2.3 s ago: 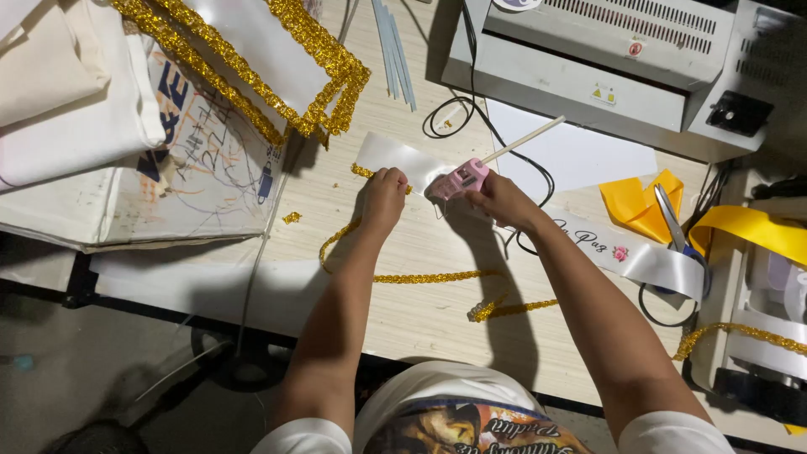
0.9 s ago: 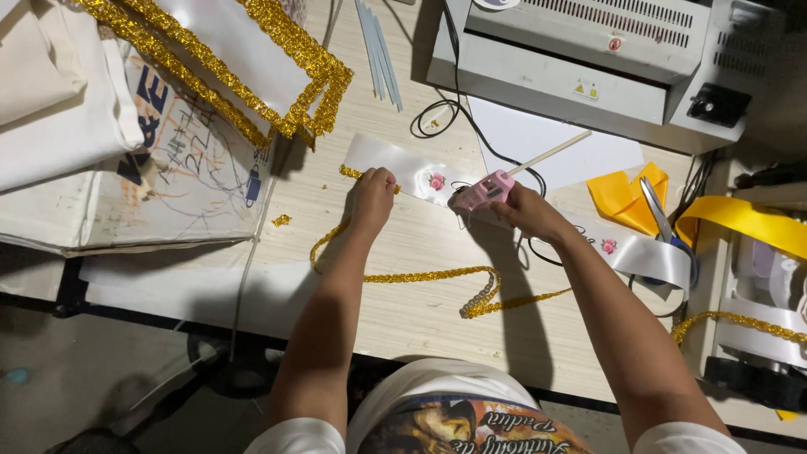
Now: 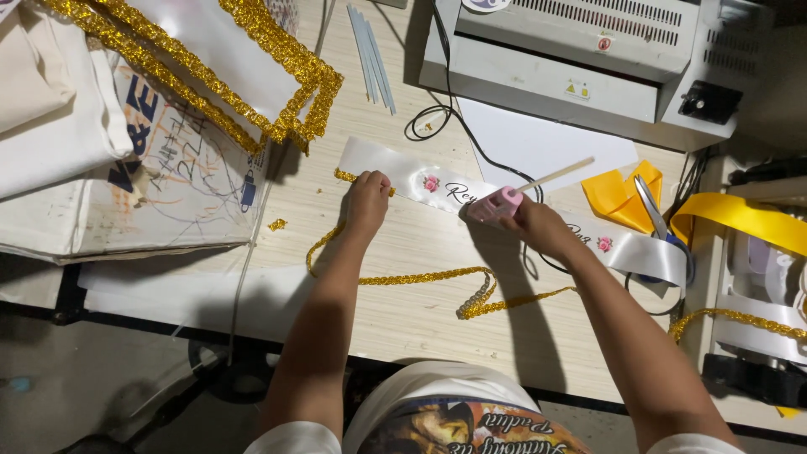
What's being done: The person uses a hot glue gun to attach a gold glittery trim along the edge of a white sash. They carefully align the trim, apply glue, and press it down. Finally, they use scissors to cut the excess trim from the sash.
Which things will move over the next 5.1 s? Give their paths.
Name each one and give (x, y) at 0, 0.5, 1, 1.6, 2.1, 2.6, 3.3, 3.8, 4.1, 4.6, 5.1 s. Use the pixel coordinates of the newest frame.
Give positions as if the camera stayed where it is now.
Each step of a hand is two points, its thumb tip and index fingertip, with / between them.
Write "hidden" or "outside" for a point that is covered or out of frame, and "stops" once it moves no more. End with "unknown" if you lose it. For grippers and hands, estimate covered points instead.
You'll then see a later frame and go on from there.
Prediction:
pink hot glue gun: (499, 203) (584, 187) (583, 157) stops
long gold glitter trim: (426, 277) (428, 277) (426, 277) (417, 278) (413, 279) (419, 279) (423, 276) (429, 259) stops
left hand: (387, 187)/(386, 183) (393, 193)/(389, 188) (374, 209)/(359, 189) (390, 218)/(388, 210) (378, 206)/(385, 187) (379, 209)/(392, 189) (377, 211)/(393, 190) stops
right hand: (502, 219)/(508, 208) (579, 205)/(579, 197) (574, 178)/(579, 174) (443, 220)/(431, 229) (408, 209)/(407, 212) (453, 219)/(455, 220) (458, 216)/(463, 214) (460, 214)/(466, 212) stops

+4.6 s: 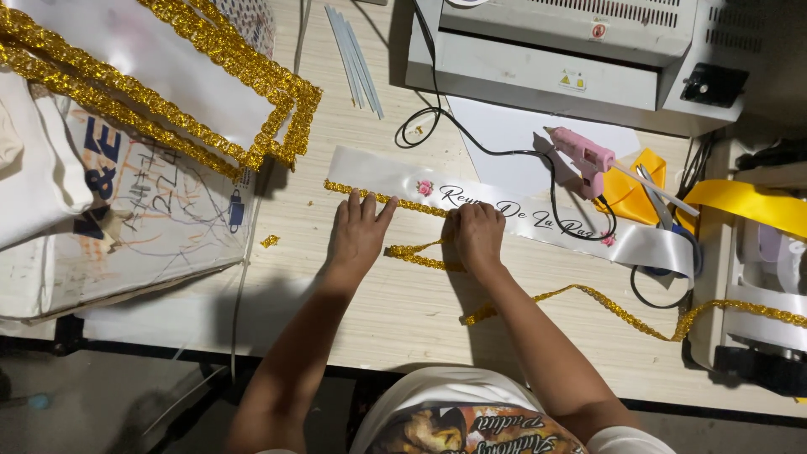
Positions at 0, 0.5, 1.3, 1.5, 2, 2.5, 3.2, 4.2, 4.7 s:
long gold glitter trim: (429, 262) (429, 262) (442, 247) (443, 237) (443, 236) (440, 238) (439, 251) (485, 234) (487, 234)
right hand: (456, 213)/(461, 217) (459, 213)/(461, 215) (474, 218)/(478, 219) (472, 218)/(477, 219) (473, 217)/(477, 217) (457, 246)/(465, 216) (465, 250)/(469, 218) (433, 241)/(428, 215) (434, 237)/(422, 209)

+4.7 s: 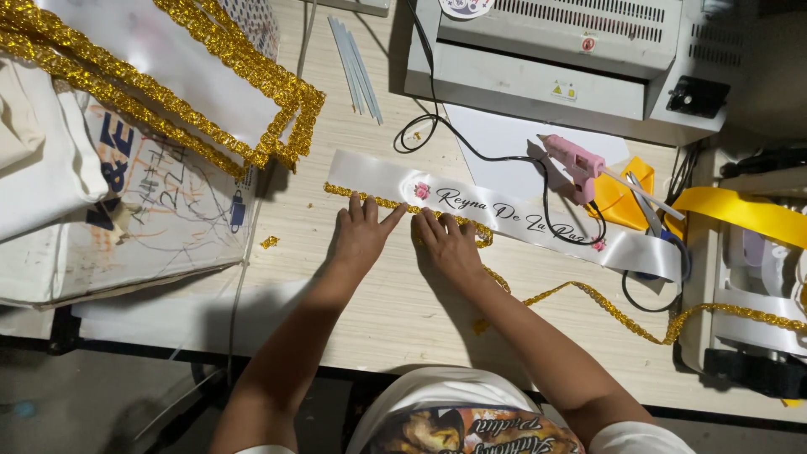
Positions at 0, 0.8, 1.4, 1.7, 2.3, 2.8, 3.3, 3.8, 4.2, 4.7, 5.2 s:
white satin sash with lettering: (503, 212) (503, 212) (503, 212) (499, 212) (490, 209) (482, 204) (476, 200) (474, 200) (469, 204) (475, 208) (477, 203)
long gold glitter trim: (485, 237) (487, 237) (489, 238) (453, 243) (461, 245) (497, 262) (461, 272) (411, 337) (456, 312) stops
left hand: (376, 224)/(404, 204) (374, 224)/(402, 203) (364, 221)/(373, 197) (362, 214)/(367, 196) (363, 204)/(359, 190) (433, 210)/(427, 207) (414, 199)/(414, 199) (424, 212)/(416, 205) (431, 217)/(419, 203) stops
right hand: (434, 239)/(423, 212) (436, 244)/(430, 216) (455, 249)/(456, 220) (466, 252)/(471, 233) (486, 242)/(493, 235) (443, 231)/(440, 220) (484, 301)/(486, 298) (408, 283)/(416, 284) (475, 250)/(480, 230) (497, 243)/(507, 228) (565, 168)/(575, 160)

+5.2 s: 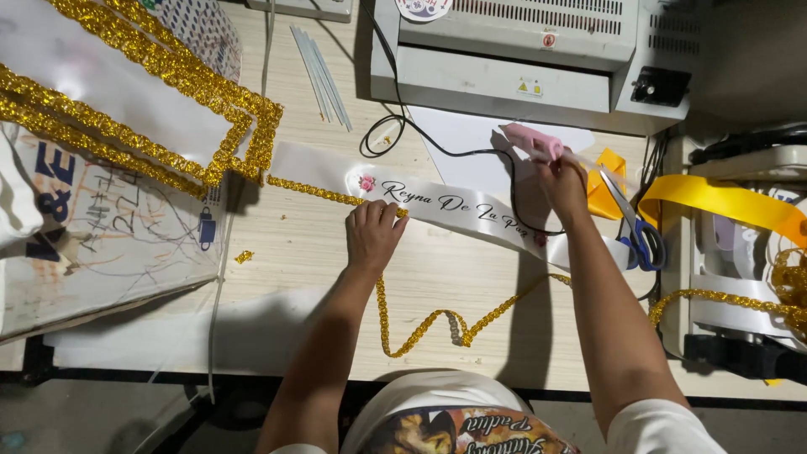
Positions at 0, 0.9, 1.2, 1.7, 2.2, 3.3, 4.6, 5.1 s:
pink hot glue gun: (538, 145) (507, 175) (448, 197) (438, 195) (435, 195) (454, 201) (488, 214) (496, 234)
right hand: (537, 163)/(547, 155) (520, 196)/(516, 192) (458, 211)/(456, 206) (445, 208)/(451, 205) (443, 206)/(446, 200) (462, 212)/(470, 213) (497, 225)/(506, 227) (503, 247)/(516, 248)

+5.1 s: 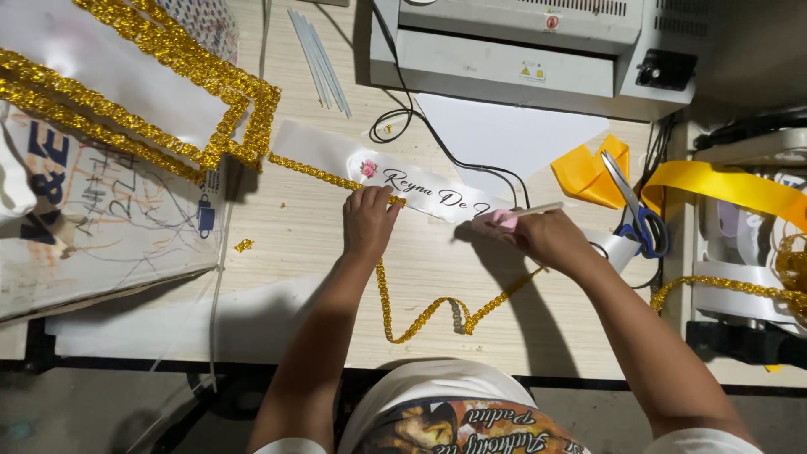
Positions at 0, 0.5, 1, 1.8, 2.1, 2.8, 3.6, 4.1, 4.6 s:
pink hot glue gun: (501, 222) (585, 141) (569, 136) stops
long gold glitter trim: (441, 300) (444, 299) (447, 300) (434, 316) (436, 318) (454, 308) (461, 308) stops
left hand: (400, 206)/(390, 188) (395, 209)/(387, 189) (388, 211)/(382, 189) (410, 227)/(407, 211) (394, 218)/(400, 205) (401, 219)/(407, 201) stops
right hand: (507, 236)/(521, 237) (586, 162)/(586, 151) (563, 154)/(566, 155) (420, 219)/(405, 228) (418, 223)/(415, 232) (478, 233)/(482, 235) (478, 225)/(486, 229) (476, 225)/(484, 228) (484, 230)/(487, 216)

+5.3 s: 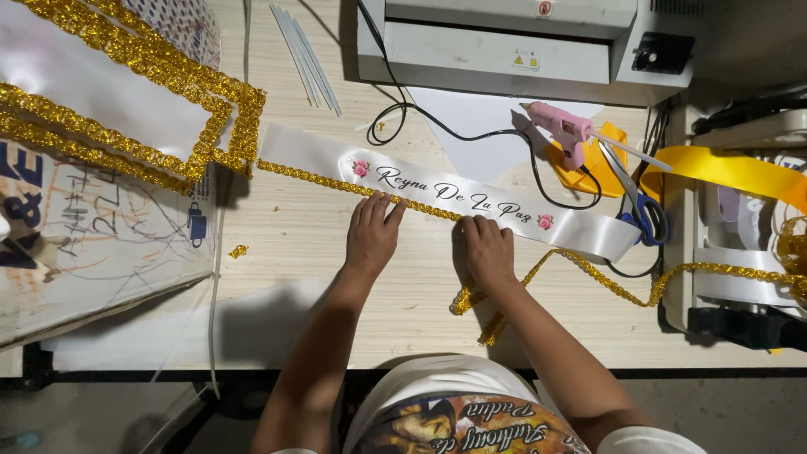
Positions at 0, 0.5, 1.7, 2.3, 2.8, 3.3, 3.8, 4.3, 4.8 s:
left hand: (393, 216)/(402, 199) (391, 212)/(389, 196) (387, 215)/(390, 199) (385, 213)/(389, 197) (386, 211)/(387, 199) (417, 206)/(386, 198) (402, 222)/(401, 197) (416, 233)/(410, 201) (423, 239)/(423, 203)
right hand: (472, 237)/(467, 215) (470, 238)/(463, 215) (456, 243)/(450, 221) (449, 242)/(441, 217) (450, 239)/(442, 219) (455, 244)/(445, 222) (445, 237)/(436, 211) (443, 239)/(440, 215) (469, 239)/(467, 216)

